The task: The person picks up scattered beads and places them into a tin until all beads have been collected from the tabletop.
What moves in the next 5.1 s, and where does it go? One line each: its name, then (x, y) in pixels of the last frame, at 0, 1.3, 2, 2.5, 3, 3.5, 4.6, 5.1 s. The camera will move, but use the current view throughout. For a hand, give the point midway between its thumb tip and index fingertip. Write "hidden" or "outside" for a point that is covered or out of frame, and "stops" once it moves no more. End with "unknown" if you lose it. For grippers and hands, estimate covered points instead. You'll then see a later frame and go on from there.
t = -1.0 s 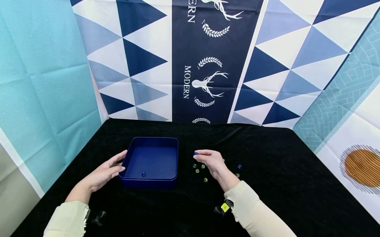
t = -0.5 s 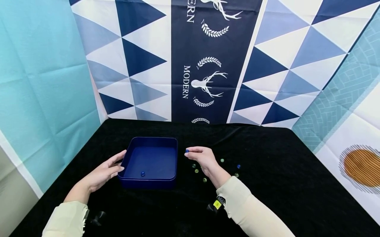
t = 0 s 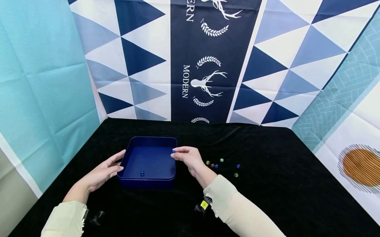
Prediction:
blue glass marble: (173, 151) (156, 149) (147, 169) stops
right hand: (179, 153) (159, 150) (163, 151) (170, 155) (174, 160) (182, 163) (202, 163) (210, 162)

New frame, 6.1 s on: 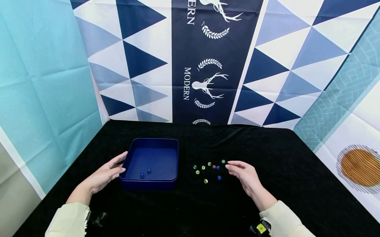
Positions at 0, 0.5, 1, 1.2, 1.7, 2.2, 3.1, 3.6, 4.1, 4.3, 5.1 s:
dark green glass marble: (238, 176) (238, 176) (238, 176) (238, 176) (238, 176) (237, 176) (233, 165) (226, 160) (216, 156) (213, 155) (201, 154)
right hand: (233, 165) (243, 164) (246, 168) (245, 171) (243, 175) (243, 177) (239, 164) (232, 160) (222, 155) (219, 155) (207, 153)

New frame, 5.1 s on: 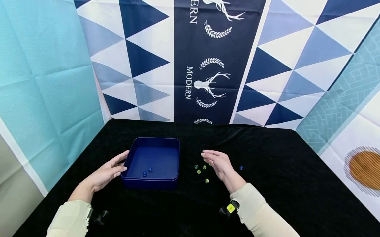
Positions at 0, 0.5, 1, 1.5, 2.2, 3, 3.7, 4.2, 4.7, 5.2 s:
dark green glass marble: (202, 153) (194, 151) (184, 152) (175, 150) (162, 151) hidden hidden hidden hidden hidden
right hand: (208, 153) (200, 152) (191, 152) (181, 151) (168, 151) (175, 153) (184, 157) (190, 161) (200, 164) (209, 163)

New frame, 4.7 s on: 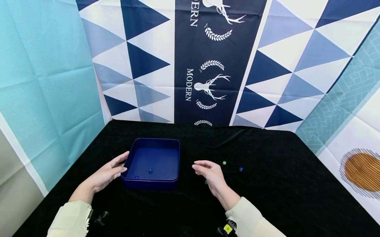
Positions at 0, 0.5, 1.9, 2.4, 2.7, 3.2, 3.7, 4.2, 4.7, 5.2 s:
blue glass marble: (241, 169) (241, 169) (241, 169) (241, 169) (241, 169) (241, 170) (240, 170) (239, 165) (235, 160) (231, 158)
right hand: (200, 165) (209, 165) (235, 158) (240, 157) (242, 159) (244, 167) (246, 170) (244, 166) (240, 161) (235, 158)

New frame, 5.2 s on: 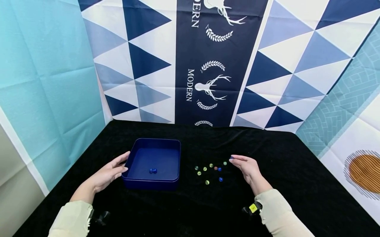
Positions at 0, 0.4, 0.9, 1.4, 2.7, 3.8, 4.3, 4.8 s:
blue glass marble: (232, 158) (227, 157) (221, 156) (211, 152) (188, 147) (165, 145) (145, 145) (145, 145)
right hand: (236, 158) (232, 156) (225, 155) (217, 152) (194, 150) (171, 150) (164, 151) (167, 154)

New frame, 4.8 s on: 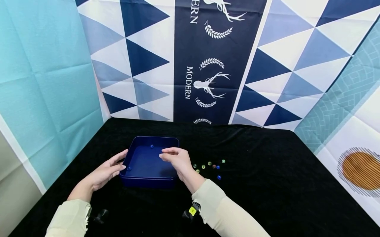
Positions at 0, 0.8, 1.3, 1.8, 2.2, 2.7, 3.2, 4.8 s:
right hand: (166, 154) (182, 157) (191, 158) (200, 159) (207, 159) (216, 157) (224, 155) (229, 161)

